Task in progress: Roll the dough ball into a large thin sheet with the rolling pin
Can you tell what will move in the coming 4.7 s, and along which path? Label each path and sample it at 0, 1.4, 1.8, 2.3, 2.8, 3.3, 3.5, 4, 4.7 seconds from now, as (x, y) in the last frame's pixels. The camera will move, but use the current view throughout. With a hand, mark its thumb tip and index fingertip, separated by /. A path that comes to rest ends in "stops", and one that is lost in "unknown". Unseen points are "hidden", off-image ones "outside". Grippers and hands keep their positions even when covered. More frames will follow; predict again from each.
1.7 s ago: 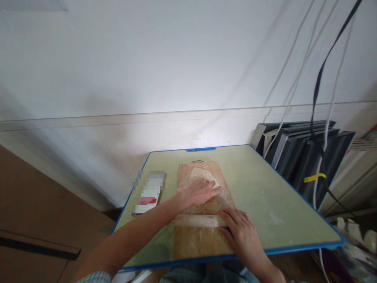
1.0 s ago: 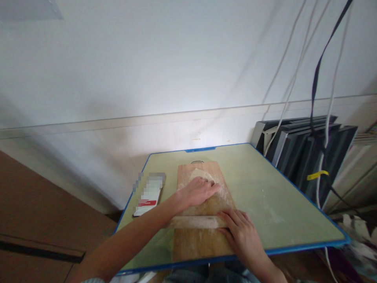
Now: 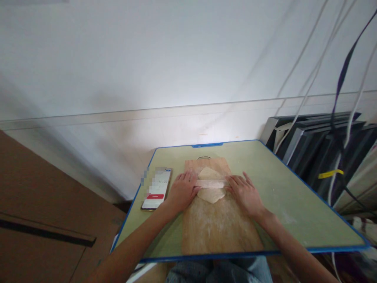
wooden rolling pin: (212, 184) (209, 172) (210, 170) (209, 166) (208, 166) (209, 170) (209, 171) (209, 166) (208, 163)
left hand: (199, 187)/(197, 176) (202, 160)/(197, 164) (199, 156)/(193, 163) (197, 149)/(192, 156) (196, 153)/(193, 159) (195, 165)/(193, 164) (195, 166)/(193, 166) (195, 157)/(193, 161) (195, 151)/(193, 154)
right hand: (227, 185)/(225, 180) (215, 162)/(217, 163) (214, 156)/(220, 163) (215, 148)/(222, 155) (219, 156)/(220, 160) (220, 166)/(220, 168) (220, 167)/(219, 167) (217, 156)/(217, 156) (214, 149)/(216, 151)

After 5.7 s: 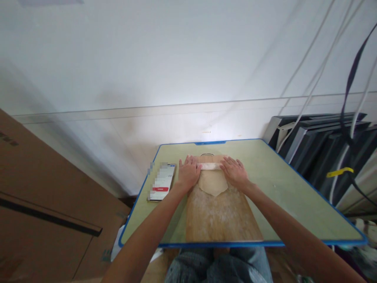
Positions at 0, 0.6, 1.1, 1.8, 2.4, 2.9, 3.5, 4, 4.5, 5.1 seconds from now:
wooden rolling pin: (210, 167) (210, 160) (209, 158) (208, 155) (212, 170) (212, 169) (213, 171) (213, 175) (210, 177) (210, 179)
left hand: (200, 165)/(197, 158) (200, 152)/(196, 155) (199, 147)/(194, 151) (202, 148)/(195, 155) (202, 163)/(198, 167) (202, 167)/(200, 163) (208, 168)/(209, 160) (201, 183)/(203, 175) (198, 187)/(201, 169) (203, 184)/(204, 168)
right hand: (222, 166)/(221, 163) (217, 153)/(216, 153) (213, 146)/(216, 149) (213, 147)/(218, 154) (219, 163)/(222, 168) (220, 164)/(222, 158) (218, 166)/(214, 162) (225, 181)/(222, 177) (220, 182)/(212, 164) (216, 175)/(214, 163)

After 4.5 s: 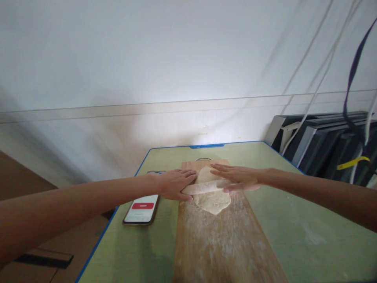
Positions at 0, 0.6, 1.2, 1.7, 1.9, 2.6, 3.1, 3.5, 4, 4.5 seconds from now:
wooden rolling pin: (207, 187) (208, 190) (210, 198) (213, 206) (214, 208) (215, 215) (215, 188) (216, 187) (214, 191) (210, 203)
left hand: (192, 201)/(197, 178) (199, 197)/(200, 176) (201, 221)/(199, 184) (207, 242)/(197, 198) (209, 246)/(197, 200) (200, 225)/(198, 206) (215, 170)/(208, 166) (217, 154)/(211, 158) (215, 165)/(209, 163) (198, 182)/(198, 172)
right hand: (221, 194)/(209, 170) (215, 185)/(212, 169) (219, 201)/(220, 177) (224, 221)/(224, 190) (226, 227)/(226, 195) (232, 220)/(229, 207) (227, 201)/(228, 189) (226, 207)/(224, 189) (223, 217)/(226, 196) (216, 225)/(224, 205)

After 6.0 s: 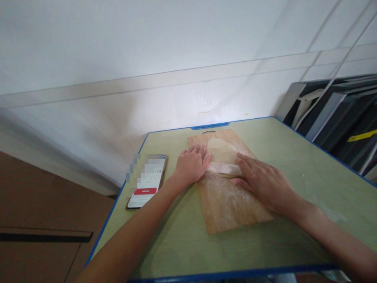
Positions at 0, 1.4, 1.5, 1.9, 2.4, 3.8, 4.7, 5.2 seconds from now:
wooden rolling pin: (224, 168) (221, 157) (222, 158) (223, 164) (228, 173) (217, 149) (224, 159) (230, 163)
left hand: (209, 155)/(205, 146) (204, 153)/(200, 145) (204, 153)/(199, 145) (208, 155)/(199, 149) (211, 158)/(203, 151) (208, 164)/(200, 163) (224, 184)/(212, 173) (235, 197)/(221, 169)
right hand: (232, 178)/(237, 162) (232, 143)/(229, 135) (233, 146)/(230, 139) (239, 167)/(237, 152) (245, 199)/(244, 172) (233, 146)/(225, 138) (220, 139)/(216, 133) (230, 140)/(221, 141)

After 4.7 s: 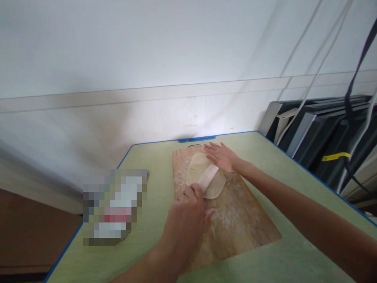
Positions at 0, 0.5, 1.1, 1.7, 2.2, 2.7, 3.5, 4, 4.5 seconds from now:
wooden rolling pin: (208, 177) (214, 181) (218, 183) (224, 188) (231, 192) (219, 188) (206, 177) (213, 187) (224, 199)
left hand: (206, 208)/(194, 194) (218, 223)/(204, 189) (228, 231)/(212, 197) (240, 240)/(223, 206) (245, 250)/(232, 217) (206, 214)/(207, 194) (207, 194)/(189, 198) (218, 215)/(194, 204) (229, 235)/(202, 219)
right hand: (205, 155)/(202, 148) (214, 157)/(207, 157) (221, 160)/(213, 158) (229, 165)/(220, 161) (238, 171)/(229, 162) (217, 161)/(213, 157) (204, 158)/(199, 151) (216, 165)/(209, 159) (234, 178)/(224, 168)

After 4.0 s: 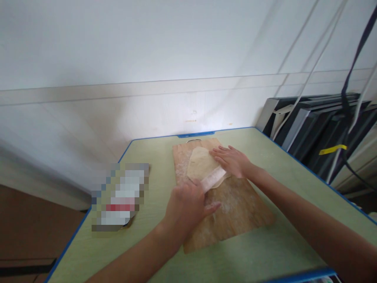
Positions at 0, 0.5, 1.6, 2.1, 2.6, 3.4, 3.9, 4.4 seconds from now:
wooden rolling pin: (213, 178) (223, 189) (203, 171) (208, 177) (218, 190) (218, 188) (202, 171) (203, 171)
left hand: (218, 203)/(195, 194) (227, 221)/(203, 207) (196, 177)/(183, 185) (205, 189)/(188, 193) (219, 206)/(201, 205) (216, 204)/(201, 202) (189, 171)/(181, 179) (187, 169)/(178, 181)
right hand: (215, 159)/(208, 153) (232, 170)/(223, 161) (200, 146)/(198, 145) (206, 157)/(205, 150) (223, 170)/(216, 163) (222, 166)/(219, 155) (203, 148)/(205, 141) (207, 155)/(205, 148)

